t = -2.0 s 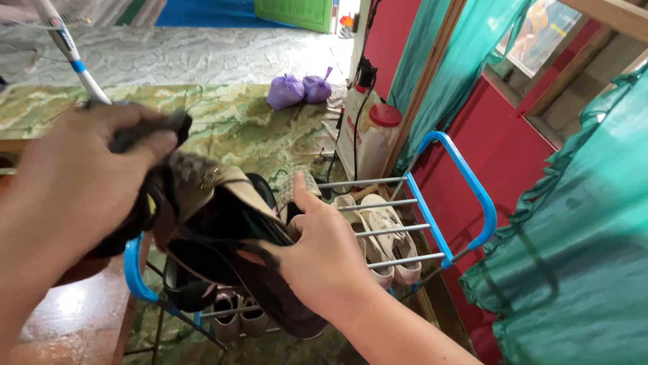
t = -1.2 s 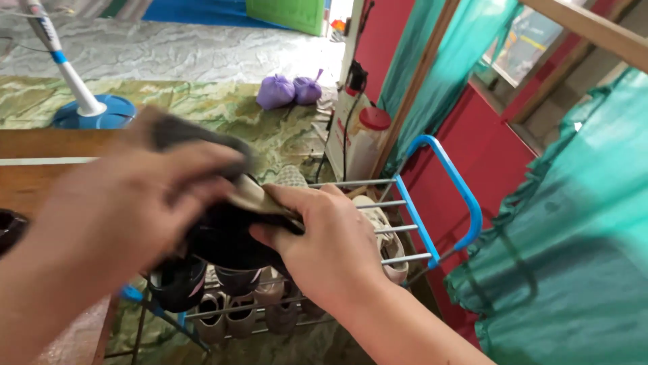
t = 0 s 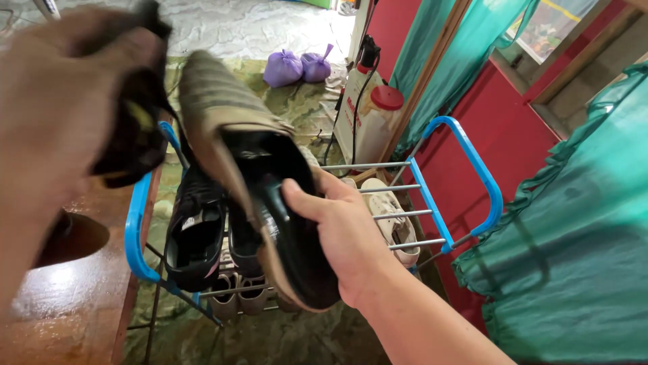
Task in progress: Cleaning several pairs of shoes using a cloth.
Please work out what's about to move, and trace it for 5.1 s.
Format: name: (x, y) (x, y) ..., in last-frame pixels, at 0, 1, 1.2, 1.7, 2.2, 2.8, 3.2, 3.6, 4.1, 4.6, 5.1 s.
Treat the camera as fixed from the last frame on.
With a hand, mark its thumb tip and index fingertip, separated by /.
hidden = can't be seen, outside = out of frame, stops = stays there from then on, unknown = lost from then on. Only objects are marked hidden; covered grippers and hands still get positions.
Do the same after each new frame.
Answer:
dark gray cleaning cloth: (132, 106) (146, 79) (218, 150) (226, 168) (191, 145) (137, 85) (138, 180) (152, 191) (209, 165) (226, 158) (169, 144)
beige patterned mule shoe: (255, 177) (251, 153) (287, 143) (286, 149) (272, 141) (243, 185) (247, 204) (249, 207) (254, 210) (265, 200) (259, 169)
left hand: (223, 123)/(217, 106) outside (226, 92)/(218, 84) (226, 102)/(217, 86) (198, 80)/(196, 62) (160, 63)/(145, 47) (207, 140)/(193, 140) (207, 151)/(195, 143) (224, 165)/(208, 162) (252, 169)/(242, 142) (199, 152)/(169, 125)
right hand: (285, 182)/(273, 179) (274, 165)/(266, 150) (299, 152)/(285, 144) (300, 152)/(282, 154) (285, 149)/(268, 154) (251, 207)/(269, 165) (275, 235)/(293, 208) (277, 236)/(296, 210) (275, 238)/(293, 209) (265, 221)/(298, 193) (271, 185)/(290, 141)

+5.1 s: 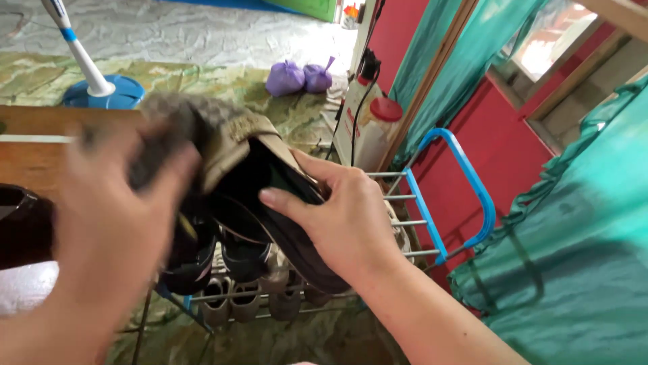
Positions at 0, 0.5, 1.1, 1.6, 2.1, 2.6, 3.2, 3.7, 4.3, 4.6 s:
dark gray cleaning cloth: (167, 157) (140, 118) (231, 149) (292, 209) (282, 220) (268, 184) (298, 207) (235, 122) (303, 154) (316, 189)
beige patterned mule shoe: (253, 182) (252, 172) (282, 226) (273, 153) (289, 195) (297, 203) (295, 160) (289, 160) (317, 125) (335, 144)
left hand: (195, 165)/(167, 140) (154, 67)/(148, 67) (259, 158)/(251, 131) (309, 236)/(314, 207) (294, 264)/(293, 243) (278, 208)/(267, 196) (300, 251)/(301, 239) (247, 168)/(258, 143) (320, 193)/(324, 164) (317, 235)/(326, 203)
right hand: (264, 199)/(284, 156) (271, 175)/(260, 187) (286, 198)/(271, 221) (298, 205)/(292, 218) (311, 188)/(293, 195) (318, 183)/(300, 172) (336, 169)/(321, 148) (311, 164)/(325, 135) (347, 155)/(352, 123) (369, 165)/(363, 160)

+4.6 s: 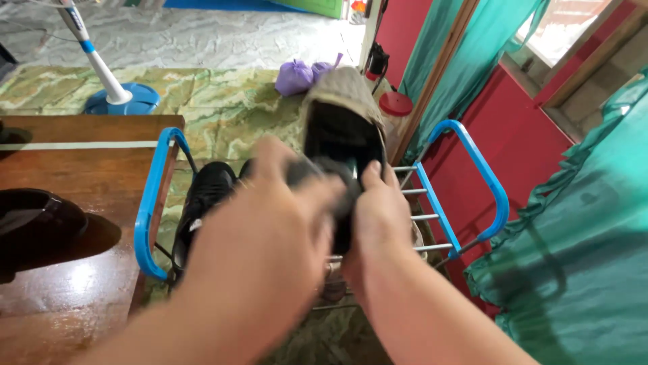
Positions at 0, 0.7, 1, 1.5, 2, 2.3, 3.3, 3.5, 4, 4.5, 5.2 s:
dark gray cleaning cloth: (322, 182) (297, 178) (344, 193) (323, 196) (328, 160) (312, 193) (296, 210) (225, 110) (278, 241) (251, 233) (243, 173)
beige patterned mule shoe: (342, 137) (328, 122) (355, 132) (368, 151) (381, 169) (364, 177) (357, 172) (288, 179) (365, 149) (349, 165) (305, 162)
left hand: (324, 229)/(333, 197) (315, 160)/(304, 135) (351, 252)/(341, 223) (331, 250)/(361, 206) (356, 174)/(331, 130) (314, 131)/(318, 143) (289, 118)/(289, 127) (227, 49)/(226, 54) (262, 133)/(269, 139) (257, 152)/(273, 152) (250, 97)/(257, 105)
right hand: (376, 158)/(370, 153) (355, 128)/(294, 158) (356, 145)/(319, 160) (349, 148)/(321, 156) (353, 160)/(319, 146) (377, 145)/(333, 141) (380, 110)/(303, 120) (332, 117)/(269, 141) (412, 122)/(346, 110) (389, 128)/(331, 118) (344, 116)/(296, 139)

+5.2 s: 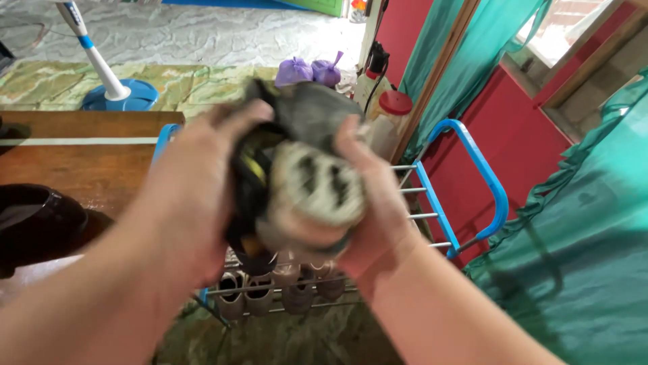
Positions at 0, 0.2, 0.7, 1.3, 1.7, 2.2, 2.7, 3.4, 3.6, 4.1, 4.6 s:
dark gray cleaning cloth: (251, 172) (289, 258) (256, 243) (258, 227) (262, 234) (295, 162) (294, 182) (310, 205) (267, 146) (202, 127) (198, 163)
beige patterned mule shoe: (312, 162) (371, 157) (356, 155) (356, 154) (364, 158) (378, 152) (372, 113) (337, 119) (295, 211) (275, 211) (270, 208)
left hand: (261, 97)/(266, 105) (292, 178)/(297, 177) (256, 155)/(267, 164) (278, 120)/(288, 140) (263, 143)/(271, 160) (329, 180)/(308, 136) (316, 224)/(308, 160) (329, 214)/(314, 173) (290, 129)/(268, 114) (221, 103)/(200, 98) (222, 145)/(216, 143)
right hand: (352, 117)/(303, 139) (404, 121)/(340, 112) (392, 115)/(336, 107) (405, 128)/(349, 116) (408, 132)/(363, 125) (370, 126)/(310, 131) (376, 103)/(297, 116) (395, 113)/(309, 161) (311, 148)/(257, 210) (256, 268)/(258, 234) (282, 284)/(311, 181)

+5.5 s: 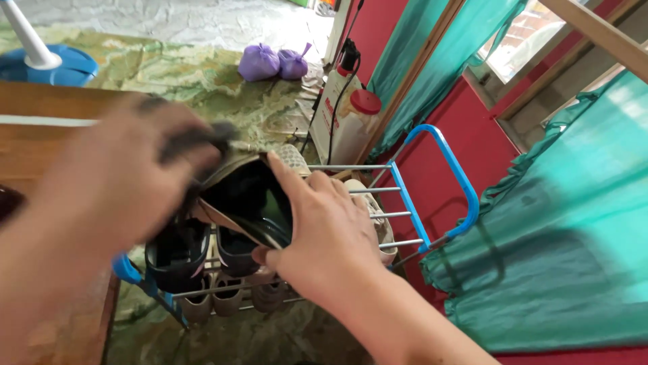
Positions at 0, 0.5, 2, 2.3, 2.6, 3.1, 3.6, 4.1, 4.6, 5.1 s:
dark gray cleaning cloth: (197, 147) (213, 170) (287, 253) (288, 253) (296, 254) (206, 207) (226, 208) (160, 138) (207, 125) (293, 164)
beige patterned mule shoe: (243, 198) (281, 175) (354, 185) (357, 183) (355, 130) stops
glossy dark brown buckle shoe: (8, 201) (8, 201) (8, 201) (8, 201) (8, 201) (8, 201) (248, 92) (245, 102) (255, 160) (221, 125)
left hand: (195, 145)/(186, 128) (232, 172)/(211, 142) (303, 244)/(288, 213) (305, 251)/(291, 219) (323, 237)/(310, 224) (205, 160)/(211, 172) (237, 165)/(240, 162) (154, 89)/(137, 81) (234, 133)/(233, 120) (275, 173)/(285, 153)
right hand: (262, 261)/(276, 149) (277, 240)/(313, 164) (341, 235)/(363, 202) (344, 227)/(370, 196) (354, 176)/(347, 175) (284, 160)/(281, 136) (273, 142)/(289, 130) (277, 127)/(281, 146) (267, 183)/(274, 170) (278, 196)/(276, 177)

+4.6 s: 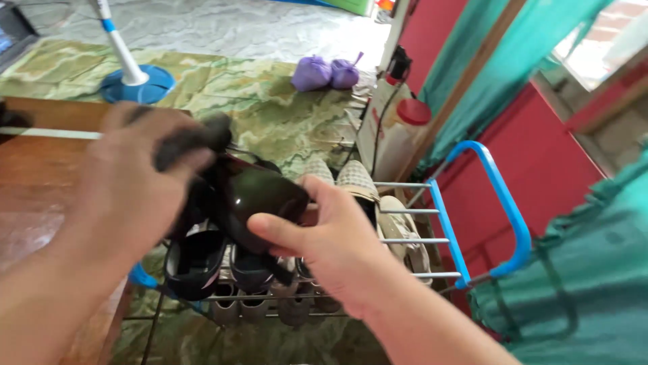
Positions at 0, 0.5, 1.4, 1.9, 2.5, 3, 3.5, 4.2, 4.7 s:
dark gray cleaning cloth: (192, 157) (288, 199) (289, 196) (202, 151) (277, 179) (197, 160) (232, 156) (222, 167) (308, 174)
glossy dark brown buckle shoe: (248, 193) (210, 155) (238, 148) (260, 170) (248, 131) (257, 164) (274, 173) (266, 171) hidden
left hand: (222, 165)/(223, 149) (266, 210)/(280, 186) (281, 204)/(284, 177) (243, 154)/(225, 138) (271, 195)/(272, 164) (235, 152)/(235, 127) (264, 151)/(259, 139) (251, 160)/(243, 136) (290, 195)/(287, 164)
right hand: (257, 222)/(270, 203) (271, 235)/(272, 211) (281, 225)/(279, 192) (260, 216)/(267, 182) (279, 206)/(276, 167) (261, 208)/(273, 171) (253, 214)/(269, 170) (274, 200)/(269, 183) (291, 198)/(286, 168)

